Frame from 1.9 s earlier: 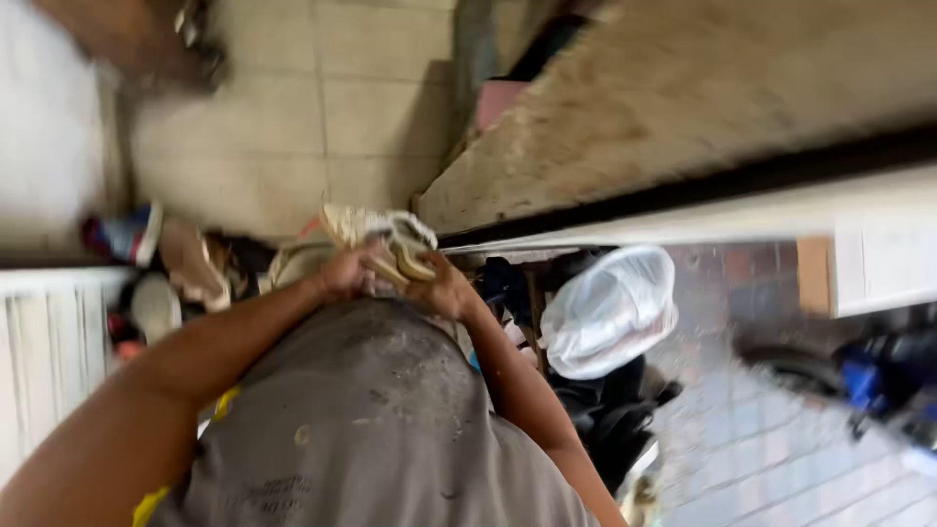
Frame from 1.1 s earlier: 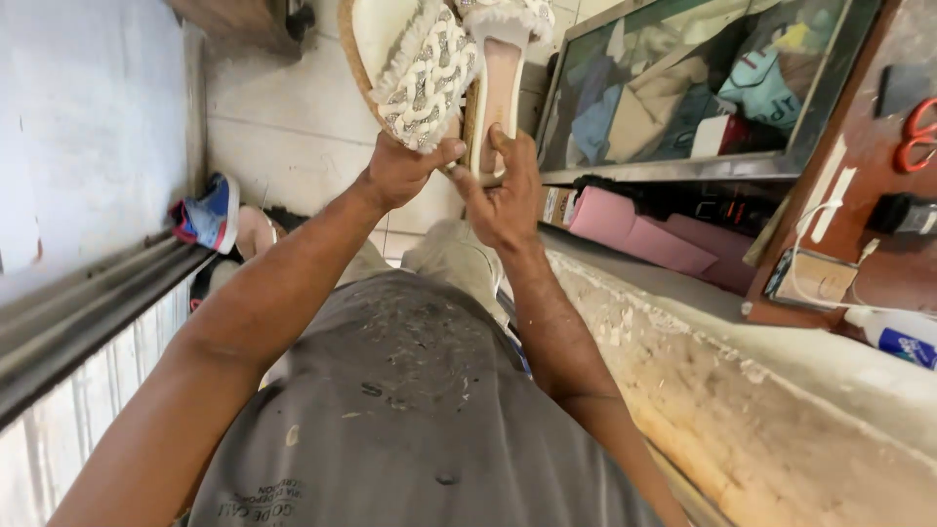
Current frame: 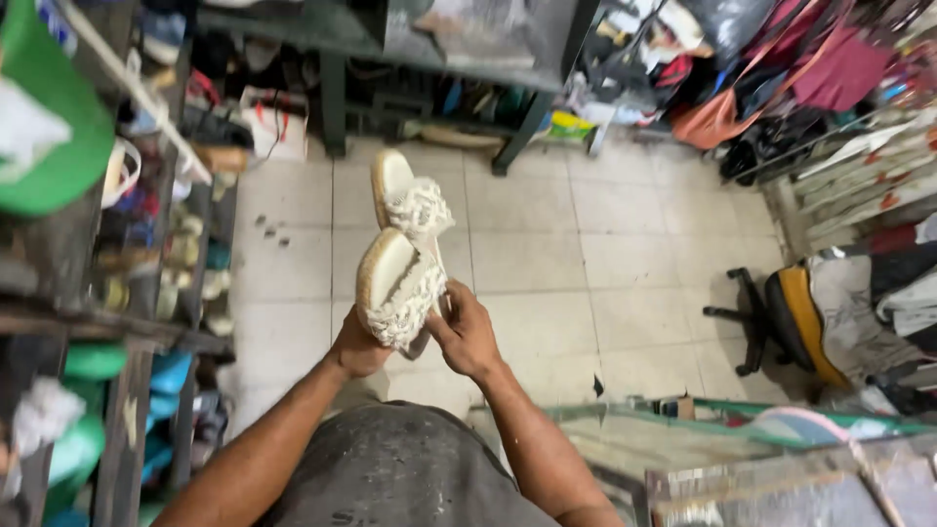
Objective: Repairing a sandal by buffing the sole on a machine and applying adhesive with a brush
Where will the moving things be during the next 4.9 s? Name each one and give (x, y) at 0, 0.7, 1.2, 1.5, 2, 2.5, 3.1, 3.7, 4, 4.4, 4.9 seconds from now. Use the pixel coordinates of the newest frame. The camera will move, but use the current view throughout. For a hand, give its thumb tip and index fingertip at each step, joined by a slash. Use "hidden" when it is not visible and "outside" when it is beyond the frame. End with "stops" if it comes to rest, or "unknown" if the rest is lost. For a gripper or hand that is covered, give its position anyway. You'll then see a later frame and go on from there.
white braided sandal: (400, 288) outside hidden hidden hidden hidden hidden hidden hidden hidden hidden
white braided sandal: (416, 212) (545, 208) (537, 119) (533, 65) outside outside (626, 4) outside outside outside outside
left hand: (418, 334)/(414, 301) outside unknown
right hand: (422, 313)/(437, 294) (532, 230)/(531, 238) unknown

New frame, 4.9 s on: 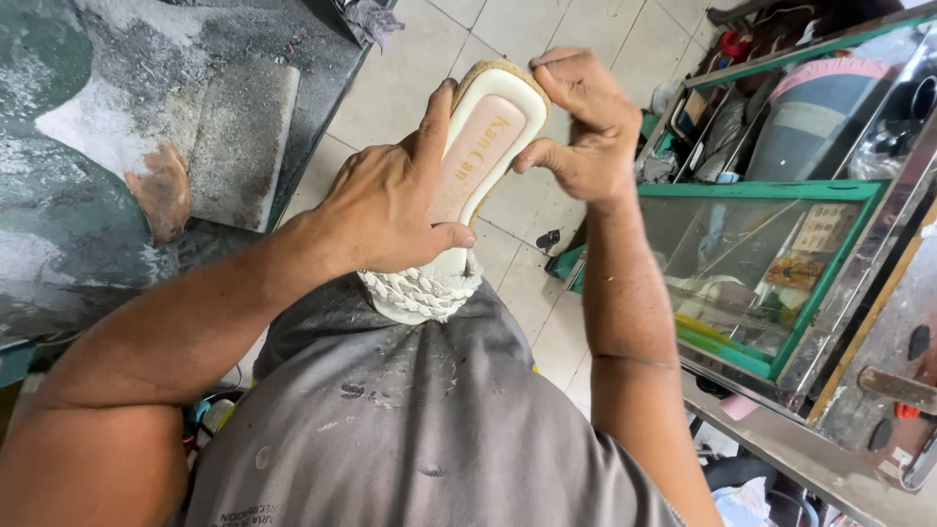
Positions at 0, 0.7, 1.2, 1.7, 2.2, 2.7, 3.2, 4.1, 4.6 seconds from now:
white braided sandal: (463, 190) (449, 228) (475, 173) (445, 190) (427, 196) (417, 195) (427, 192) (428, 220) (412, 246)
left hand: (471, 244)/(444, 85) (476, 108)/(514, 112) (532, 161)/(531, 69) (503, 214)/(508, 149) (499, 224)/(507, 178) (500, 240)/(519, 203) (500, 234)/(524, 189) (468, 278)/(461, 136) (453, 266)/(460, 228)
right hand: (514, 169)/(539, 81) (534, 163)/(533, 108) (555, 174)/(585, 73) (527, 193)/(532, 137) (523, 211)/(533, 135) (510, 241)/(526, 149) (530, 233)/(536, 139) (510, 220)/(521, 175) (466, 263)/(481, 233)

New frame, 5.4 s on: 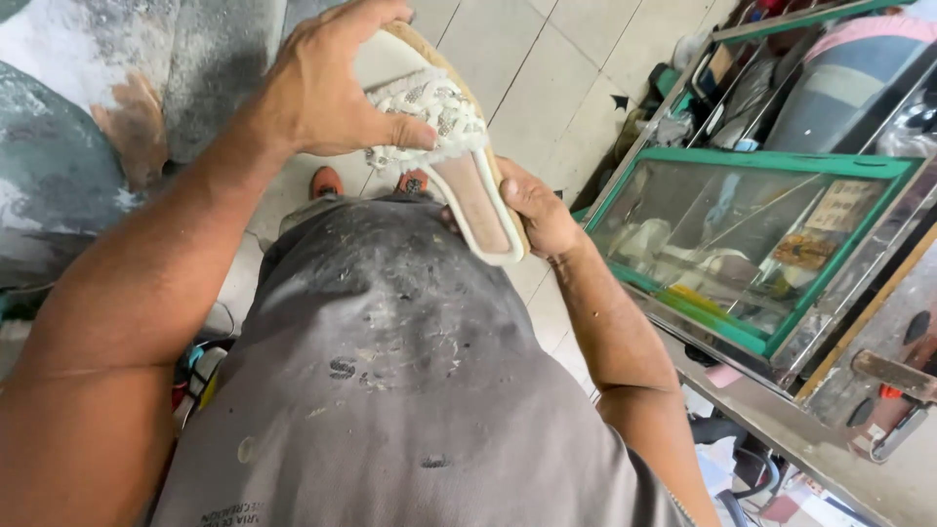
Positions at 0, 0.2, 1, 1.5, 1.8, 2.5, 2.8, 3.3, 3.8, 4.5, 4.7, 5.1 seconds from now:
white braided sandal: (447, 139) (455, 136) (486, 179) (495, 99) (481, 135) (489, 150) (488, 147) (508, 172) (518, 181) (466, 145) (454, 144) (429, 140)
left hand: (431, 145)/(406, 14) (455, 140)/(441, 16) (524, 109)/(540, 51) outside (458, 0)/outside (499, 32)/outside (487, 110)/outside (536, 94)/(571, 12) (566, 110)/(597, 49) (470, 38)/outside (444, 25)/outside (411, 28)/outside
right hand: (506, 188)/(455, 162) (512, 162)/(453, 124) (538, 258)/(552, 63) (423, 212)/(573, 65) (452, 216)/(583, 85) (445, 205)/(577, 86) (472, 218)/(573, 92) (537, 211)/(595, 30) (554, 194)/(594, 59) (468, 221)/(541, 93) (460, 238)/(524, 106) (429, 297)/(469, 151)

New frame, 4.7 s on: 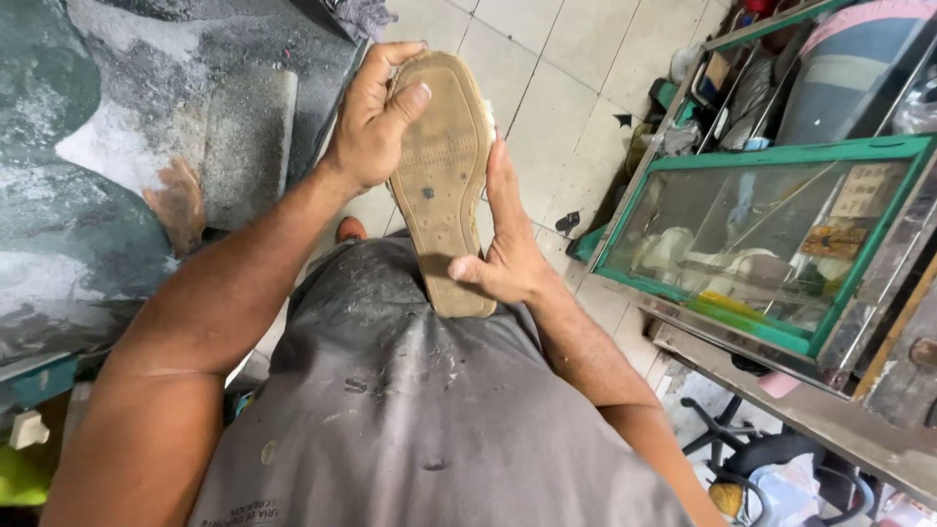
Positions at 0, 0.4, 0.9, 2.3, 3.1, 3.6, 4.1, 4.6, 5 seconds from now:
white braided sandal: (442, 183) (419, 182) (423, 194) (431, 241) (570, 202) (625, 188) (747, 74) (842, 3) outside
left hand: (423, 83)/(421, 43) (394, 90)/(394, 54) (324, 118)/(304, 81) (459, 280)/(473, 239) (597, 258)/(604, 206) (663, 184)/(665, 176) (802, 38)/(811, 61) outside outside
right hand: (454, 266)/(500, 142) (432, 323)/(458, 187) (477, 279)/(505, 211) (505, 292)/(538, 221) (671, 216)/(657, 197) (734, 164)/(726, 118) (817, 57)/(832, 20) outside outside

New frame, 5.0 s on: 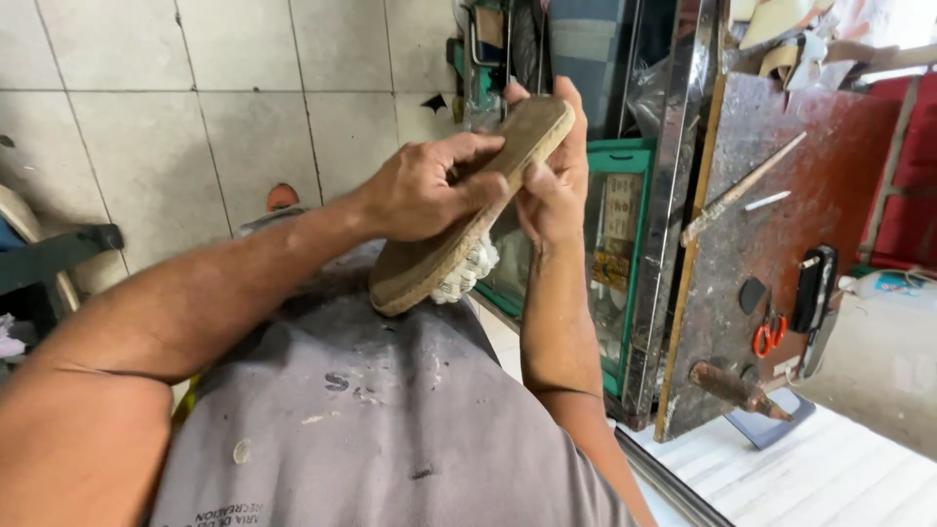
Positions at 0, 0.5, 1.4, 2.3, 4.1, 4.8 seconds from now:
white braided sandal: (468, 208) (489, 219) (462, 172) (462, 244) hidden hidden
left hand: (500, 196)/(501, 138) (484, 299)/(487, 167) (426, 118)/(382, 37) (485, 187)/(506, 101) outside unknown
right hand: (531, 173)/(557, 85) (517, 250)/(574, 127) (556, 238)/(593, 222) (501, 273)/(545, 131) unknown

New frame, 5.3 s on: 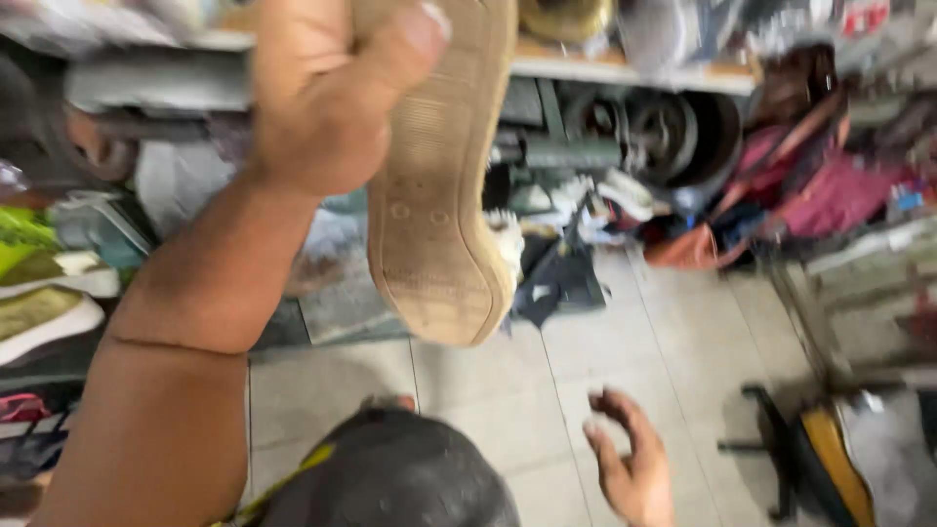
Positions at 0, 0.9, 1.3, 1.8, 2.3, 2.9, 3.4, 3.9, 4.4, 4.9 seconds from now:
white braided sandal: (439, 161) outside outside outside outside outside outside outside outside outside
left hand: (434, 14)/outside outside outside outside outside outside outside outside/(647, 494) outside/(715, 501) outside
right hand: (592, 427)/(603, 395) outside outside outside outside outside outside outside outside outside

